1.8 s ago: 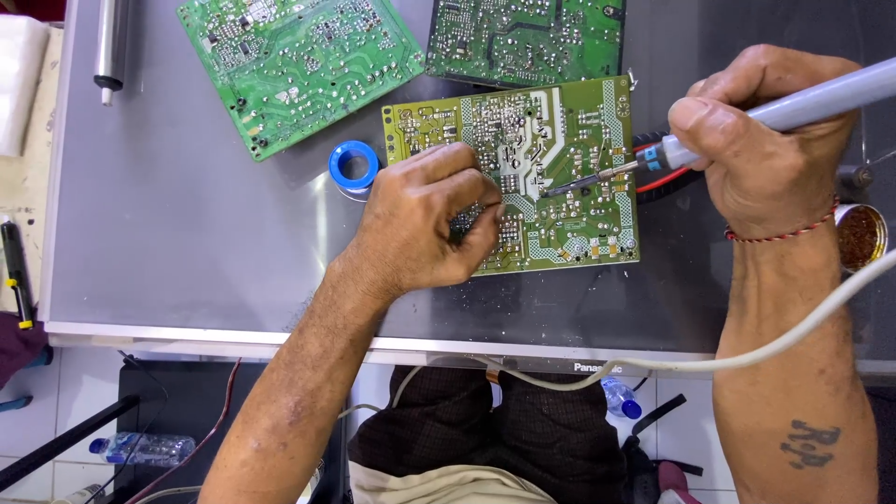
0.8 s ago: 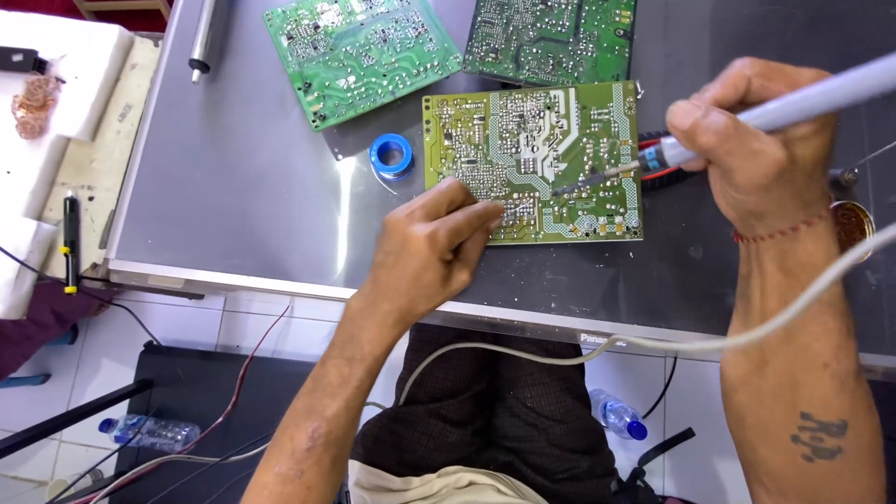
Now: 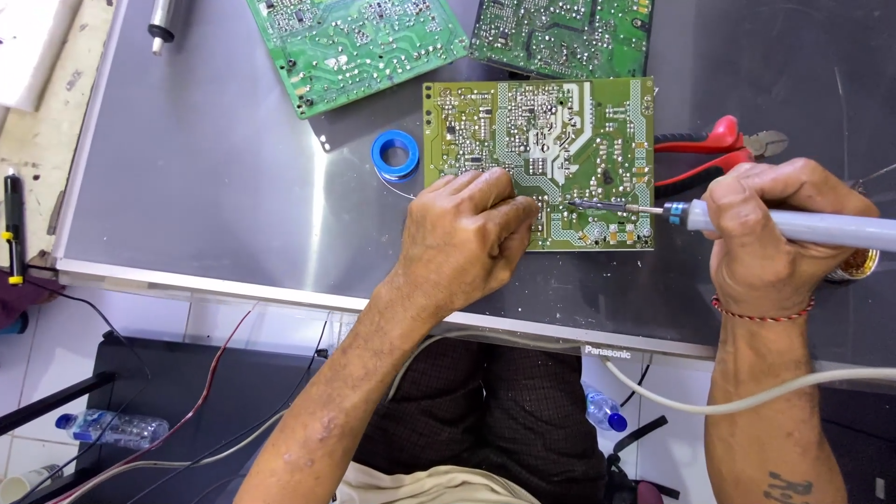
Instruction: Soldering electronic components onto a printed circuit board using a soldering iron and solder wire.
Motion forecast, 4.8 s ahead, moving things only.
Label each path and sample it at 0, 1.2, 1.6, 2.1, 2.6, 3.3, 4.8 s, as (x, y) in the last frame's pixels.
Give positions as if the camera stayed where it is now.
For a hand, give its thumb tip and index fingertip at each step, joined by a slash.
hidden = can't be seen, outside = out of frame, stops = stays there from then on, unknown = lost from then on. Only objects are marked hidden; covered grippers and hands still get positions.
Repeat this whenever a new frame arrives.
grey-handled soldering iron: (749, 221) (743, 241) stops
right hand: (728, 182)/(746, 206) (708, 192)/(729, 230) (710, 197)/(723, 224) (704, 194)/(725, 229) (704, 193)/(749, 247) (702, 197)/(736, 239) (706, 202)/(735, 233)

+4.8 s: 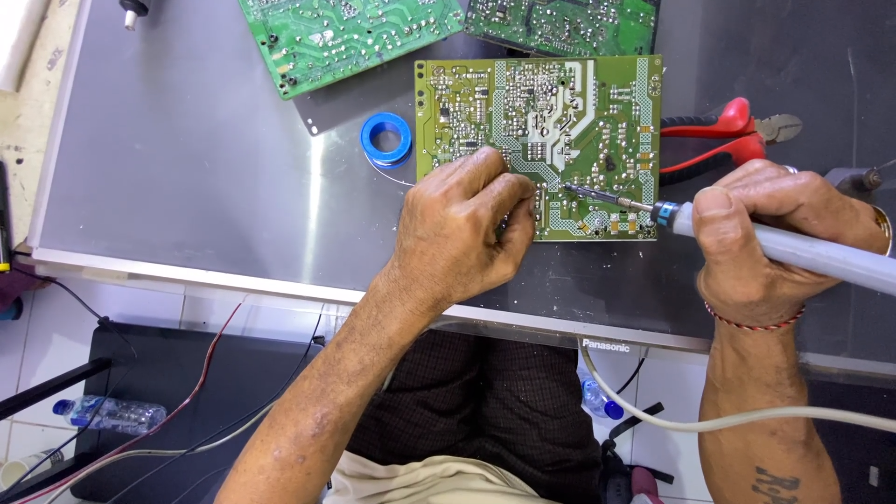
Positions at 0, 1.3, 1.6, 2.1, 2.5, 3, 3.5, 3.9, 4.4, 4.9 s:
grey-handled soldering iron: (749, 238) (746, 236) (749, 236) (749, 237) (755, 218) (764, 223) (757, 235) (761, 237) (768, 247) (789, 289)
blue spool of solder wire: (385, 137) (384, 137) (386, 138) (386, 138) (385, 137) (386, 139) (392, 152) (395, 151) (394, 153) (395, 161)
left hand: (520, 198)/(523, 198) (522, 191)/(525, 199) (520, 194)/(526, 201) (526, 189)/(527, 198) (518, 187)/(525, 178) (522, 188)/(524, 180) (512, 220)/(522, 230) (518, 219)/(526, 220) (524, 222)/(537, 226) (541, 224)/(551, 229)
right hand: (715, 191)/(745, 225) (712, 180)/(763, 241) (717, 180)/(735, 215) (721, 186)/(734, 215) (733, 168)/(743, 200) (750, 178)/(776, 213) (737, 190)/(758, 214) (748, 194)/(766, 219) (751, 200)/(775, 237) (783, 249)/(793, 276)

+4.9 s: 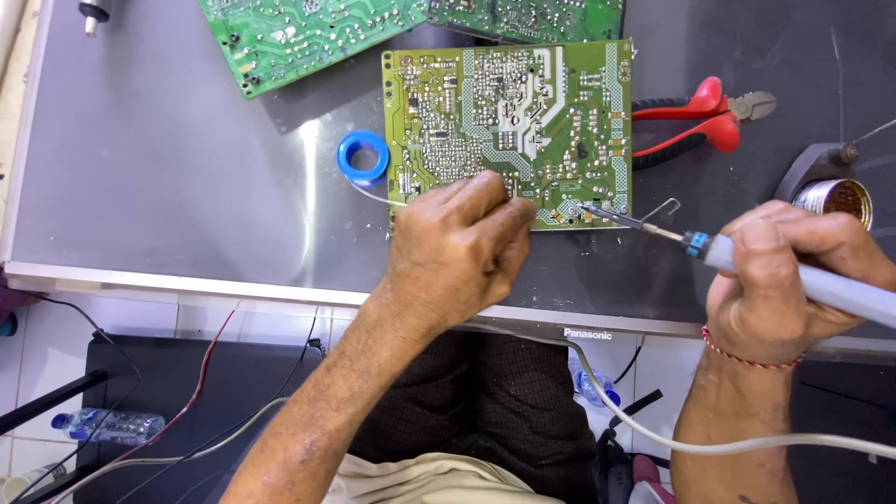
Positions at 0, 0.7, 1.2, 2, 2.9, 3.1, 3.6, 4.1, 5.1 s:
grey-handled soldering iron: (766, 269) (753, 257) (756, 256) (749, 258) (752, 256) (756, 255) (782, 244) (770, 216) (760, 225)
left hand: (514, 214)/(525, 219) (525, 215)/(526, 225) (525, 214)/(531, 221) (528, 210)/(526, 224) (530, 206)/(534, 215) (539, 205)/(534, 212) (529, 187)/(528, 179) (544, 187)/(539, 180) (533, 189)/(536, 194)
right hand: (758, 229)/(769, 255) (732, 213)/(742, 237) (736, 212)/(744, 234) (730, 210)/(743, 234) (733, 209)/(744, 234) (742, 211)/(752, 238) (801, 211)/(819, 237) (756, 174)/(772, 200) (735, 185)/(751, 202)

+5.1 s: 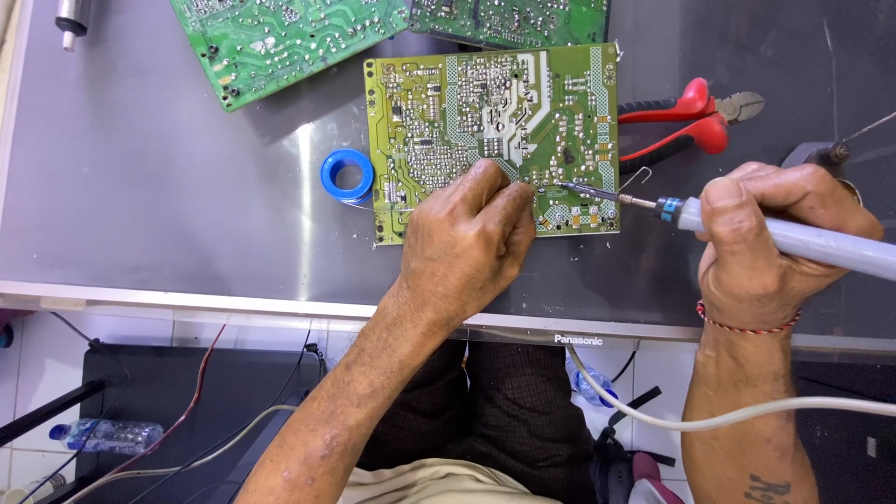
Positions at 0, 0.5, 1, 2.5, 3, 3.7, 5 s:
left hand: (517, 196)/(521, 201) (521, 195)/(526, 200) (527, 196)/(520, 203) (525, 190)/(520, 209) (530, 190)/(521, 208) (533, 190)/(523, 212) (509, 192)/(513, 175)

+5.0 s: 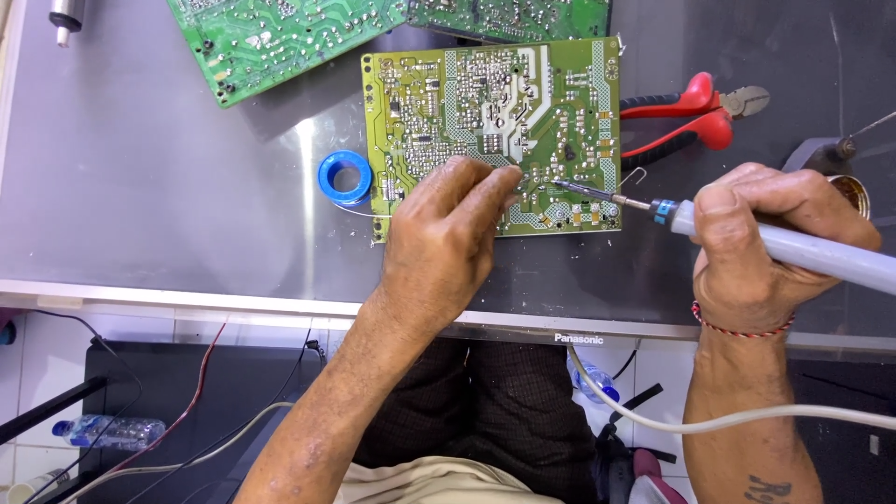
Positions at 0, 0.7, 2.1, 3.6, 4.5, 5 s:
left hand: (509, 189)/(512, 172) (504, 182)/(506, 186) (494, 184)/(510, 186) (494, 192)/(513, 188) (505, 177)/(499, 167) (495, 186)/(493, 181)
right hand: (717, 193)/(729, 209) (714, 193)/(732, 210) (710, 190)/(728, 214) (706, 195)/(724, 217) (748, 199)/(752, 210) (722, 180)/(737, 208)

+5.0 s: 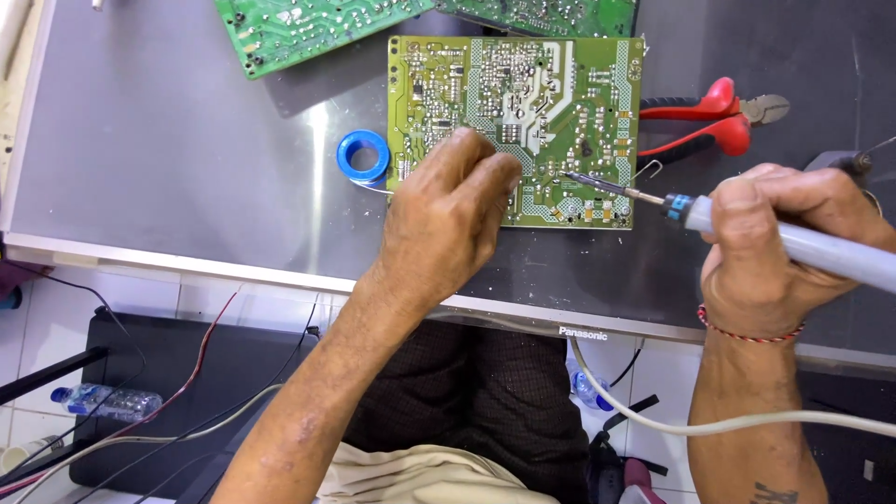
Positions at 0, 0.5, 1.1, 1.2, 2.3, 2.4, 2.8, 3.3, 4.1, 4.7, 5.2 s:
grey-handled soldering iron: (749, 231) (738, 246) (735, 243) (735, 243) (736, 242) (736, 242) (737, 241) (736, 241) (735, 233) (744, 241) (742, 243)
left hand: (511, 174)/(510, 169) (523, 183)/(514, 185) (519, 175)/(510, 187) (520, 174)/(509, 190) (517, 168)/(513, 188) (518, 169)/(511, 186) (517, 169)/(512, 186) (505, 171)/(513, 182) (502, 168)/(511, 177) (505, 167)/(513, 179) (513, 173)/(522, 176)
right hand: (739, 182)/(751, 211) (712, 198)/(728, 218) (709, 192)/(719, 217) (709, 190)/(724, 218) (708, 188)/(720, 217) (709, 189)/(723, 216) (714, 192)/(724, 218) (711, 188)/(725, 218) (720, 187)/(735, 222) (717, 188)/(731, 218) (707, 194)/(721, 218)

